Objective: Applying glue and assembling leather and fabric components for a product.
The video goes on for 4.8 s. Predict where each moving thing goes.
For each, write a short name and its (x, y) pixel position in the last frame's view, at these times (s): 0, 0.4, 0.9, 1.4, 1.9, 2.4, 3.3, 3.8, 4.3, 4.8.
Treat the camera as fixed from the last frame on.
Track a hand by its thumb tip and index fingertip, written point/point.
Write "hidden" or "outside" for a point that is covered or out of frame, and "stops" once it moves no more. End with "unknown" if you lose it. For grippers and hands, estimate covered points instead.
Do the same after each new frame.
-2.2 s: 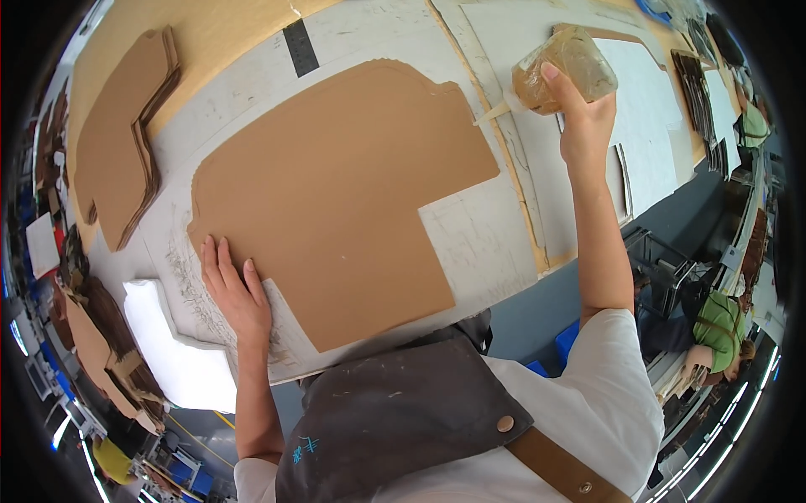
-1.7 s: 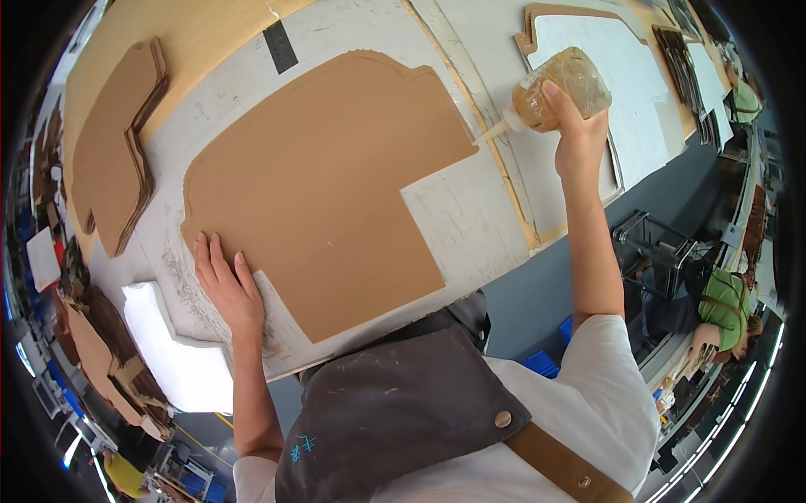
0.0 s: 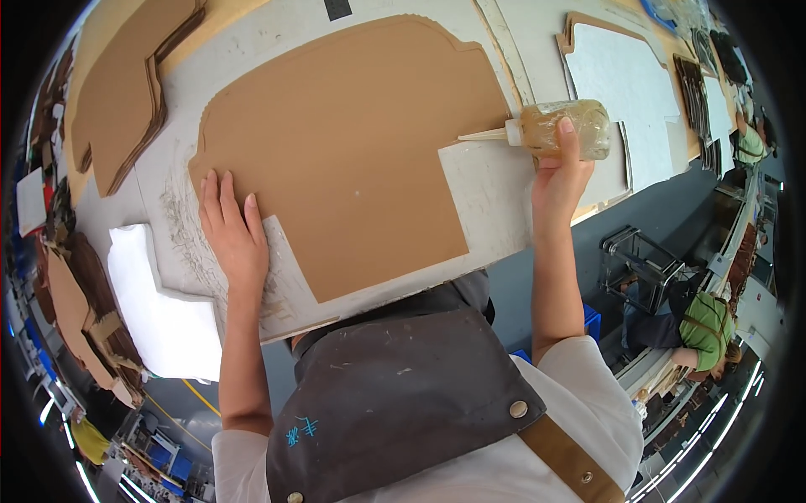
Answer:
clear glue squeeze bottle: (559, 130) (535, 120) (537, 132) (545, 168) (544, 195) (339, 66) (226, 114) (217, 160) (231, 168) (280, 138)
right hand: (565, 120)/(566, 110) (532, 112)/(540, 98) (528, 128)/(537, 107) (537, 167)/(546, 140) (549, 193)/(542, 159) (341, 55)/(338, 40) (215, 122)/(222, 97) (209, 187)/(216, 141) (224, 209)/(226, 127) (265, 180)/(278, 99)

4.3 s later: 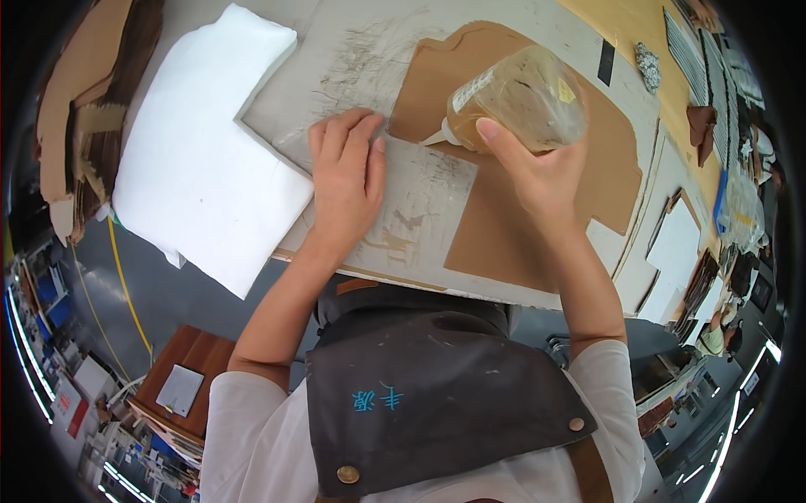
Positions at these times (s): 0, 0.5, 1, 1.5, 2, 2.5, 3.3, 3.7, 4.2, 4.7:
clear glue squeeze bottle: (514, 103) (571, 134) (582, 160) (561, 202) (544, 254) (564, 285) (618, 305) (653, 305) (636, 269) (644, 286)
white T-shaped fabric sheet: (198, 148) (198, 148) (198, 148) (198, 148) (198, 148) (198, 148) (198, 148) (198, 148) (198, 148) (197, 169)
left hand: (375, 143)/(380, 117) (413, 163)/(421, 125) (410, 160)/(417, 124) (411, 151)/(420, 117) (415, 145)/(421, 113) (414, 142)/(414, 111) (393, 133)/(399, 102) (388, 131)/(396, 101) (362, 132)/(372, 106) (306, 210)/(299, 200)
right hand: (474, 123)/(529, 70) (523, 141)/(572, 101) (558, 154)/(571, 134) (544, 194)/(553, 167) (506, 246)/(545, 201) (518, 272)/(576, 223) (584, 291)/(625, 267) (651, 301)/(656, 276) (631, 258)/(647, 253) (602, 188)/(595, 211)

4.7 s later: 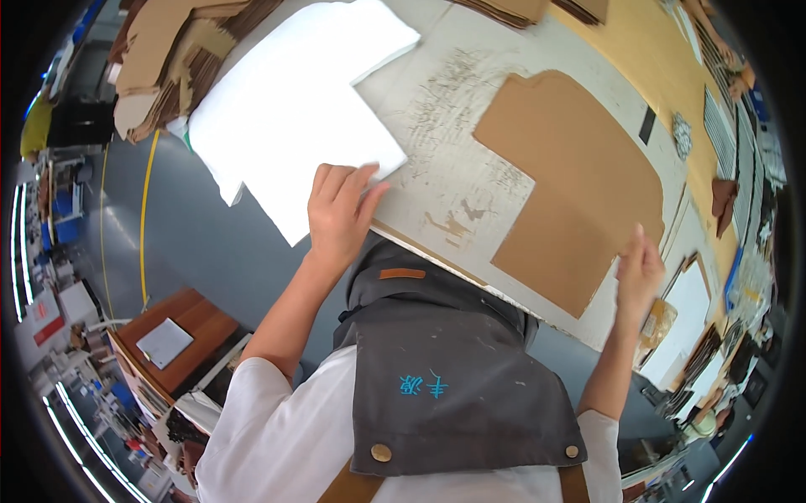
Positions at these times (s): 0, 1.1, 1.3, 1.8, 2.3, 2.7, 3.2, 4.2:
white T-shaped fabric sheet: (296, 113) (291, 115) (289, 109) (302, 106) (281, 112) (280, 98) (281, 96) (286, 111)
left hand: (379, 184)/(377, 172) (272, 198)/(263, 188) (240, 155)/(236, 145) (243, 126)/(226, 114) (237, 134)/(211, 122) (303, 134)/(290, 110) (275, 145)/(259, 118) (233, 209)/(219, 192)
right hand: (630, 230)/(622, 251) (349, 94)/(362, 89) (335, 68)/(357, 69) (334, 49)/(340, 32) (324, 121)/(319, 116) (319, 113)/(295, 101) (345, 97)/(308, 89) (404, 59)/(363, 37)

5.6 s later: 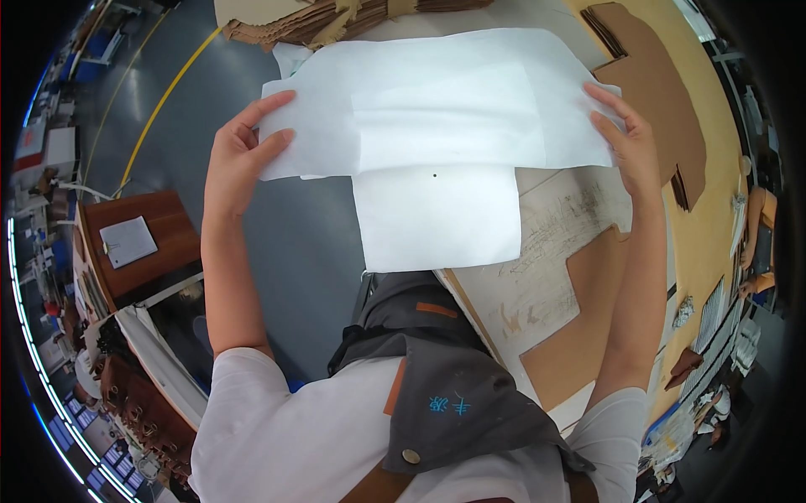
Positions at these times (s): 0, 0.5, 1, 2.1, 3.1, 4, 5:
white T-shaped fabric sheet: (441, 113) (604, 253) (610, 311) (604, 310) (599, 308) (598, 309) (595, 303)
left hand: (292, 138)/(296, 101) (532, 200)/(561, 172) (587, 244)/(609, 229) (583, 239)/(605, 228) (583, 237)/(605, 228) (555, 235)/(588, 220) (574, 295)/(601, 298)
right hand: (590, 118)/(582, 92) (662, 328)/(673, 311) (626, 383)/(639, 374) (618, 383)/(629, 373) (613, 380)/(625, 371) (611, 378)/(623, 369) (606, 378)/(623, 370)

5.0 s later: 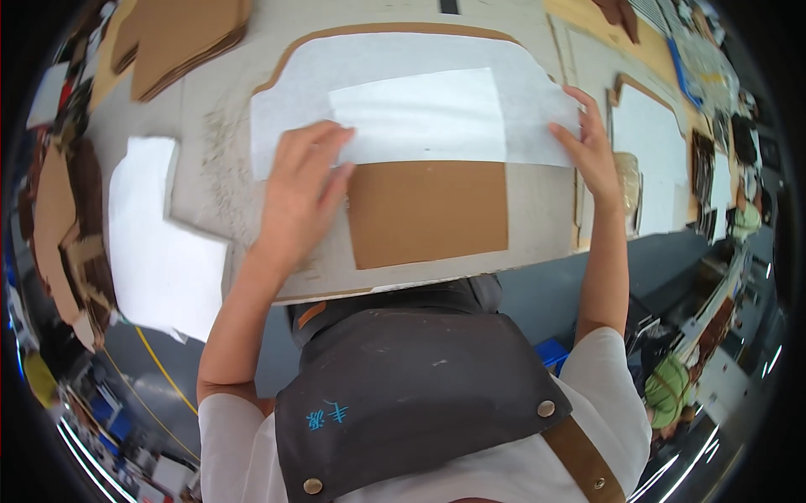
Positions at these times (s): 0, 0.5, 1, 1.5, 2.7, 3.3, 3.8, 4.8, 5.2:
left hand: (338, 165)/(348, 128) (464, 207)/(486, 173) (460, 203)/(479, 168) (459, 200)/(480, 163) unknown
right hand: (552, 127)/(557, 95) (557, 138)/(560, 118) (545, 131)/(547, 111) (544, 127)/(546, 106) (579, 147)/(582, 128) (572, 163)/(568, 151) (562, 170)/(558, 156) (579, 164)/(573, 153) (581, 164)/(574, 153)

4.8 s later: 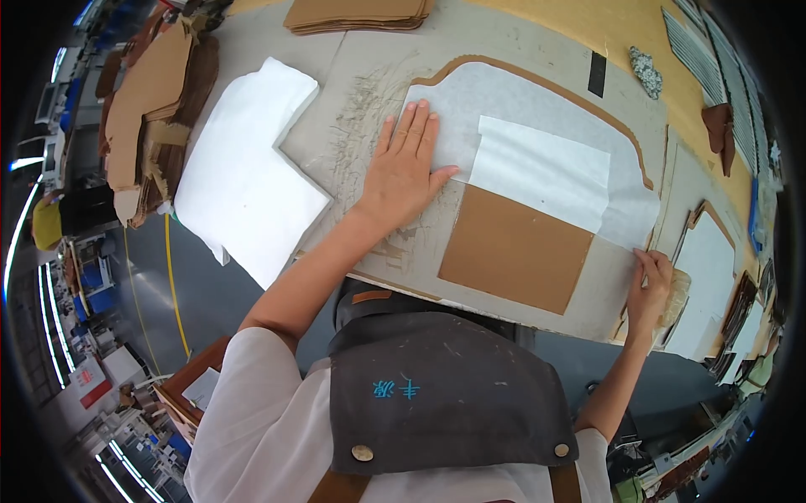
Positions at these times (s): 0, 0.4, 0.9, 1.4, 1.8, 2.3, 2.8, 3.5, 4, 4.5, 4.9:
clear glue squeeze bottle: (678, 297) (678, 297) (678, 297) (678, 297) (678, 297) (678, 297) (678, 297) (678, 297) (670, 297) (641, 255) (621, 240)
left hand: (452, 170)/(434, 115) (444, 169)/(426, 117) (424, 160)/(411, 108) (435, 148)/(425, 100) (429, 147)/(411, 99) (469, 121)/(472, 92) (489, 130)/(490, 109) (492, 119)/(499, 101) (495, 114)/(498, 107) stops
right hand: (641, 263)/(640, 252) (642, 264)/(641, 253) (644, 265)/(645, 250) (634, 252)/(634, 235) (638, 248)/(637, 231) (606, 181)/(608, 163) (587, 161)/(589, 148) (662, 267)/(688, 253) (658, 297)/(690, 294) (649, 262)/(648, 229) (615, 238)/(629, 220)

